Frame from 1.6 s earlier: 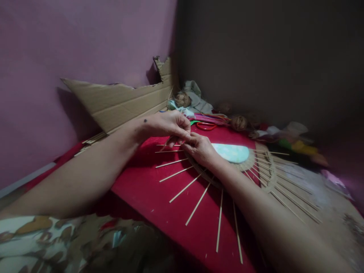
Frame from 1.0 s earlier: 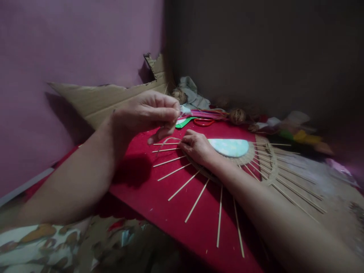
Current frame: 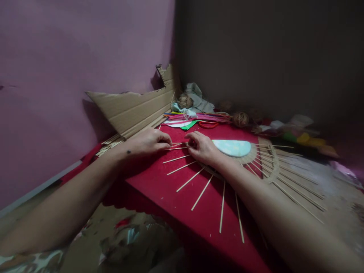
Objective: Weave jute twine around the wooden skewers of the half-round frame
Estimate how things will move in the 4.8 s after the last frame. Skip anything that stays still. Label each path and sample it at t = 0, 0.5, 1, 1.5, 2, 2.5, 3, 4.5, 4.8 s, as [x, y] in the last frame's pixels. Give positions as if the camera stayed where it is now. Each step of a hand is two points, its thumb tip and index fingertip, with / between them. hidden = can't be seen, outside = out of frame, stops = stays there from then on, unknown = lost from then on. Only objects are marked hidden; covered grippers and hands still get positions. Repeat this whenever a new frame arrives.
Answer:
jute twine strand: [178, 143] [176, 144] [174, 142] [196, 147] [190, 141] [191, 142] [193, 147] [195, 150] [195, 149]
left hand: [170, 146]/[170, 149] [166, 148]/[169, 150] [168, 150]/[162, 156] [198, 152]/[197, 157] [185, 141]/[185, 142] [189, 141]/[189, 141] [187, 140]/[189, 142] [194, 151]/[195, 151] [191, 156]/[189, 157]
right hand: [189, 146]/[184, 138] [188, 147]/[185, 148] [190, 143]/[187, 145] [190, 147]/[188, 143] [195, 146]/[193, 148] [195, 146]/[195, 147] [204, 158]/[200, 162] [197, 156]/[194, 155] [197, 156]/[195, 156]

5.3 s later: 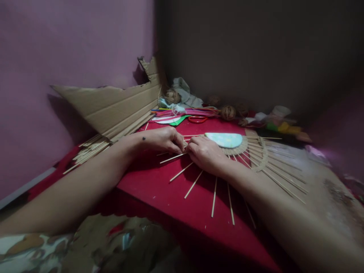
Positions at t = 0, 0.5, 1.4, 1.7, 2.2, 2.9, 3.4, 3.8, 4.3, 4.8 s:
jute twine strand: [185, 146] [186, 148] [186, 145] [185, 144] [185, 144] [188, 144] [190, 144] [195, 152] [199, 156] [203, 160]
left hand: [182, 154]/[183, 157] [181, 155]/[180, 157] [181, 151]/[183, 154] [181, 157]/[178, 158] [182, 155]/[186, 148] [181, 156]/[189, 150] [183, 156]/[188, 150] [173, 139]/[174, 138] [182, 137]/[183, 136] [202, 159]/[202, 161]
right hand: [189, 150]/[187, 152] [189, 150]/[187, 151] [190, 148]/[189, 150] [190, 148]/[189, 151] [190, 150]/[188, 151] [186, 153]/[184, 153] [195, 150]/[186, 151] [209, 153]/[199, 156] [210, 161]/[209, 165] [214, 163]/[213, 168]

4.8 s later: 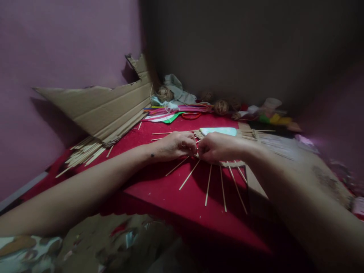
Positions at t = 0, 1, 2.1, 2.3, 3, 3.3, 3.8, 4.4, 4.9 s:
jute twine strand: [197, 155] [194, 159] [199, 156] [199, 155] [204, 157] [202, 157] stops
left hand: [195, 154]/[195, 156] [191, 159]/[188, 162] [192, 152]/[192, 152] [192, 152]/[191, 151] [201, 159]/[200, 159] [201, 156]/[200, 154] [197, 148]/[197, 148] [175, 129]/[176, 130] [176, 133]/[175, 134]
right hand: [207, 157]/[206, 162] [197, 163]/[196, 166] [209, 160]/[206, 162] [209, 160]/[206, 163] [208, 160]/[205, 162] [209, 161]/[206, 165] [211, 158]/[205, 159] stops

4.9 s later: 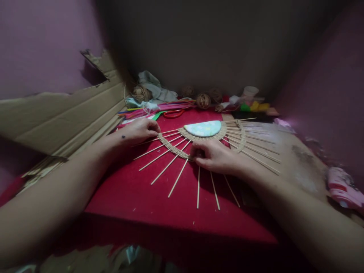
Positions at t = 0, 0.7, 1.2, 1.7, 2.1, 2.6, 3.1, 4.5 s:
left hand: [159, 135]/[158, 136] [161, 134]/[159, 135] [162, 131]/[159, 135] [161, 132]/[160, 135] [163, 133]/[160, 135] [162, 135]/[162, 134] [162, 135]/[162, 134] [149, 129]/[152, 130]
right hand: [199, 159]/[193, 161] [200, 159]/[193, 159] [196, 159]/[191, 159] [198, 161]/[191, 159] [197, 160]/[191, 160] [246, 148]/[236, 150] [261, 146]/[249, 144] [232, 151]/[234, 156]

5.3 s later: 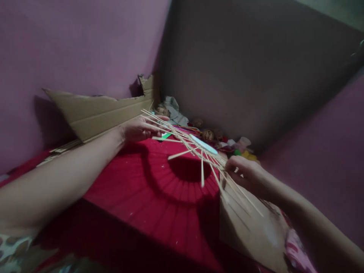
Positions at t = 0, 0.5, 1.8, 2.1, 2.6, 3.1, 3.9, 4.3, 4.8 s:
half-round frame with wooden skewers: [199, 152] [204, 142] [194, 168] [195, 172] [200, 171] [198, 172] [197, 171] stops
pink hot glue gun: [297, 252] [297, 252] [297, 252] [297, 252] [299, 251] [312, 250] [266, 204] [260, 202] [259, 202]
left hand: [162, 132]/[170, 121] [175, 138]/[176, 147] [221, 154]/[219, 154] [223, 160]/[225, 160] [227, 184]/[227, 183] [226, 180]/[222, 182] [220, 177]/[220, 179] stops
right hand: [231, 171]/[229, 174] [261, 126]/[259, 138] [194, 255]/[187, 221] outside/[297, 250] [305, 264]/[304, 238] [312, 264]/[329, 242] [264, 209]/[251, 195] [257, 208]/[246, 197] [256, 207]/[247, 204]

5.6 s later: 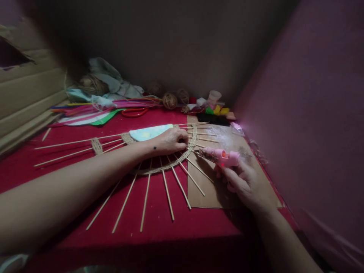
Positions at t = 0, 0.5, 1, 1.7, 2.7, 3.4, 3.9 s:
pink hot glue gun: [225, 158] [255, 165] [252, 167] [261, 175] stops
left hand: [183, 145]/[185, 148] [186, 145]/[185, 148] [190, 150]/[187, 155] [191, 153]/[188, 156] [192, 148]/[191, 150] [193, 151]/[192, 154] [188, 146]/[188, 149]
right hand: [221, 165]/[218, 170] [255, 176]/[255, 154] [261, 179]/[258, 160] [204, 153]/[193, 147] [202, 155]/[192, 152] [203, 154]/[193, 154] [196, 149]/[192, 152]

